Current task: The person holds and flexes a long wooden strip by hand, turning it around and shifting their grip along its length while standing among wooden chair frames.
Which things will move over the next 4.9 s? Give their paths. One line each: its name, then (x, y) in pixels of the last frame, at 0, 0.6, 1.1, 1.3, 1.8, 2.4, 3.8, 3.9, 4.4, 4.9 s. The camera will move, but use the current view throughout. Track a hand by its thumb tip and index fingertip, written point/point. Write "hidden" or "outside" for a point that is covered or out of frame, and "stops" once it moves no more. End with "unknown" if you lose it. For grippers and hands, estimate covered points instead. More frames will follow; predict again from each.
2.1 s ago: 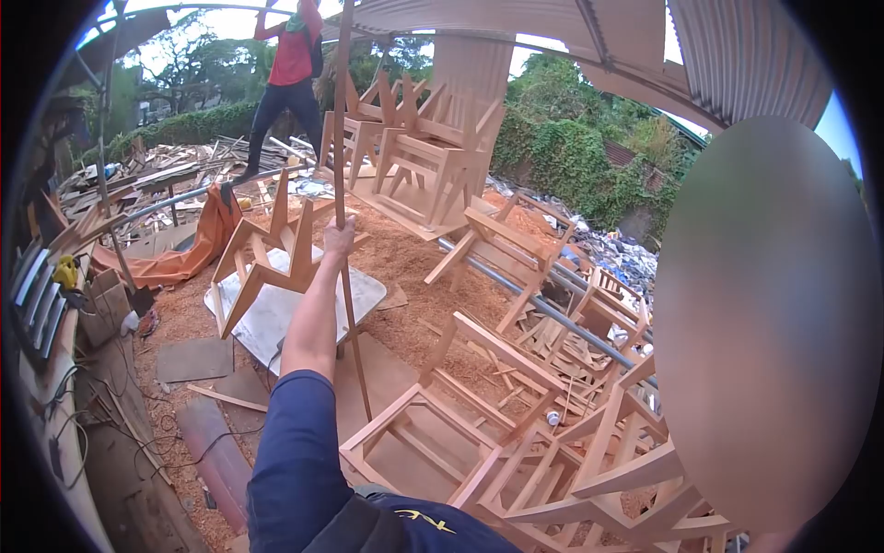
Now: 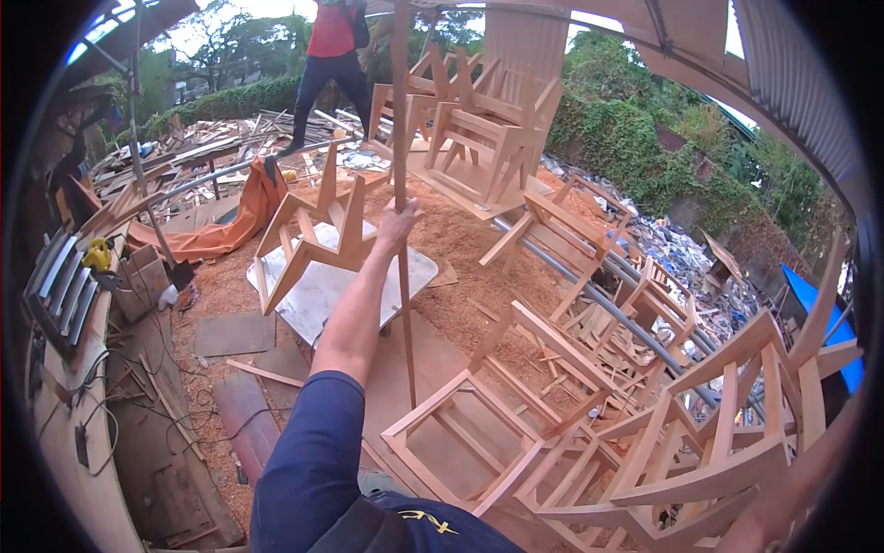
long wooden strip: (401, 187) (416, 161) (409, 99) (402, 98) (412, 103) (388, 116) (417, 125) (412, 127) (408, 134) (402, 129)
silver adjustable wrench: hidden (414, 98) (395, 90) (387, 87) (336, 53) (340, 38) (332, 47) (330, 49) (327, 48) hidden
left hand: (419, 200)/(416, 209) (410, 213)/(409, 205) (382, 125)/(408, 129) (396, 99)/(408, 106) (340, 52)/(345, 57) (342, 30)/(347, 32) (337, 40)/(338, 40) (333, 42)/(335, 43) (328, 40)/(332, 41) (310, 49)/(333, 17)

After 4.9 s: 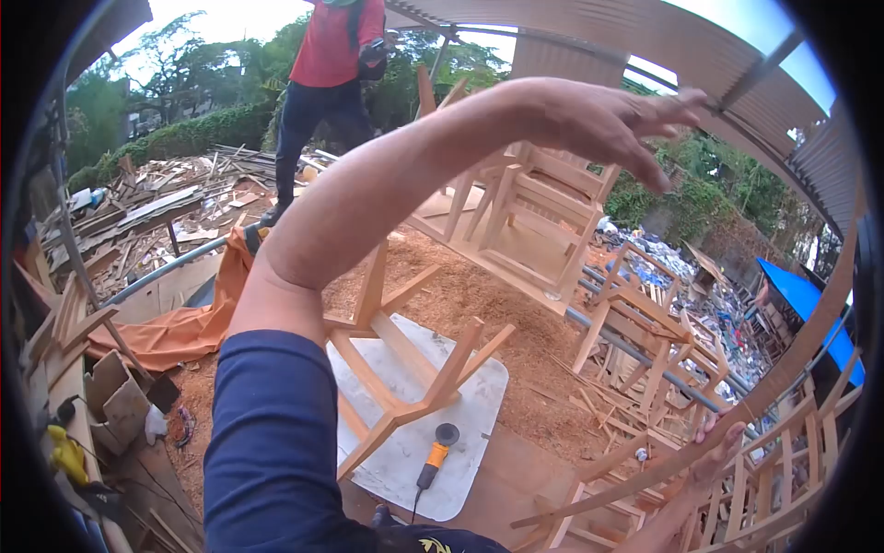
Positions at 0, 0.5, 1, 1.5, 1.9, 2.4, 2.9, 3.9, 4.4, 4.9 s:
long wooden strip: (750, 406) (775, 468) (777, 512) (752, 467) (756, 416) (723, 372) (717, 395) (714, 404) (719, 407) (732, 418)
left hand: (661, 178)/(667, 82) outside (844, 349)/(820, 169) (810, 427)/(815, 380) (799, 397)/(794, 387) (763, 343)/(754, 350) (770, 350)/(753, 360) (768, 361)/(752, 371) (769, 367)/(755, 377) (795, 390)/(783, 391)
right hand: (745, 426)/(724, 415) (768, 493)/(741, 477) unknown

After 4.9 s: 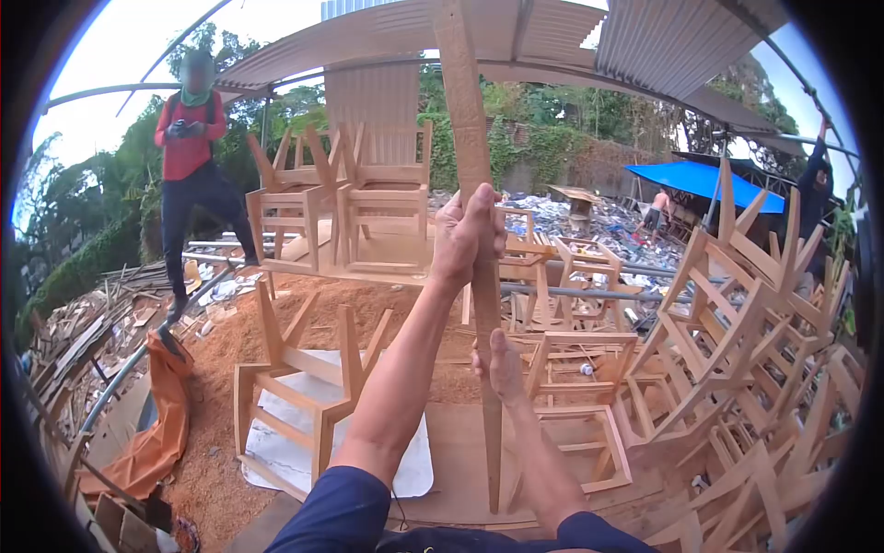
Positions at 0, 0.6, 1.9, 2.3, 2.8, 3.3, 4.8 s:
long wooden strip: (482, 242) (576, 282) (533, 254) (496, 245) (526, 235) (574, 248) (487, 214)
left hand: (483, 188)/(496, 199) (513, 273)/(502, 211) (430, 273)/(326, 74) (525, 207)/(470, 140) (541, 197)/(549, 193) (590, 203)/(593, 203) (500, 190)/(498, 192)
right hand: (498, 331)/(476, 349) (573, 364)/(538, 380) (539, 375)/(508, 391) (523, 373)/(493, 394) (532, 371)/(503, 386) (561, 380)/(528, 388) (516, 348)/(484, 372)

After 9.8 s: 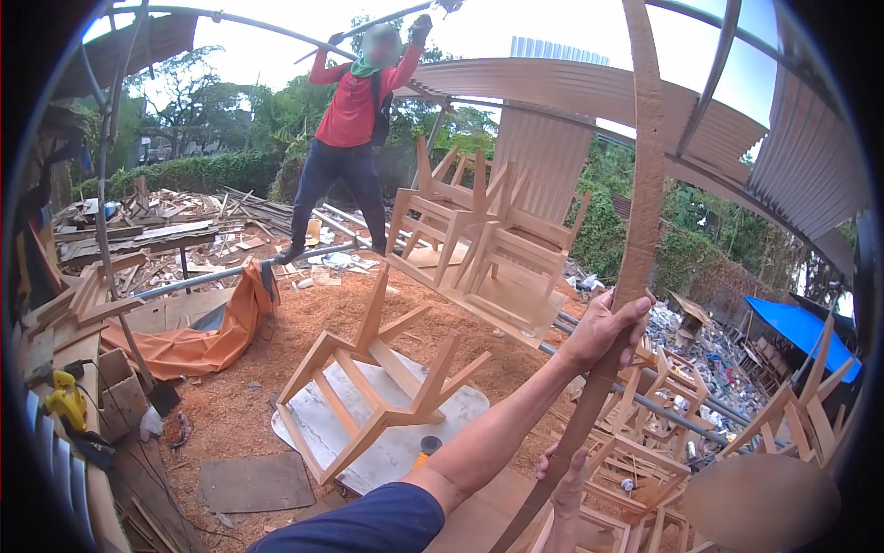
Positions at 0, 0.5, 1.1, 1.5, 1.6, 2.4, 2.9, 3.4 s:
long wooden strip: (627, 315) (630, 296) (578, 304) (532, 284) (525, 274) (534, 258) (523, 244) (544, 255)
right hand: (591, 450)/(550, 454) (562, 492)/(536, 487) (560, 534)/(533, 542) (516, 518)/(505, 534) (512, 503)/(501, 520) (544, 429)/(540, 445) (537, 388)/(529, 405) (546, 430)/(538, 445)

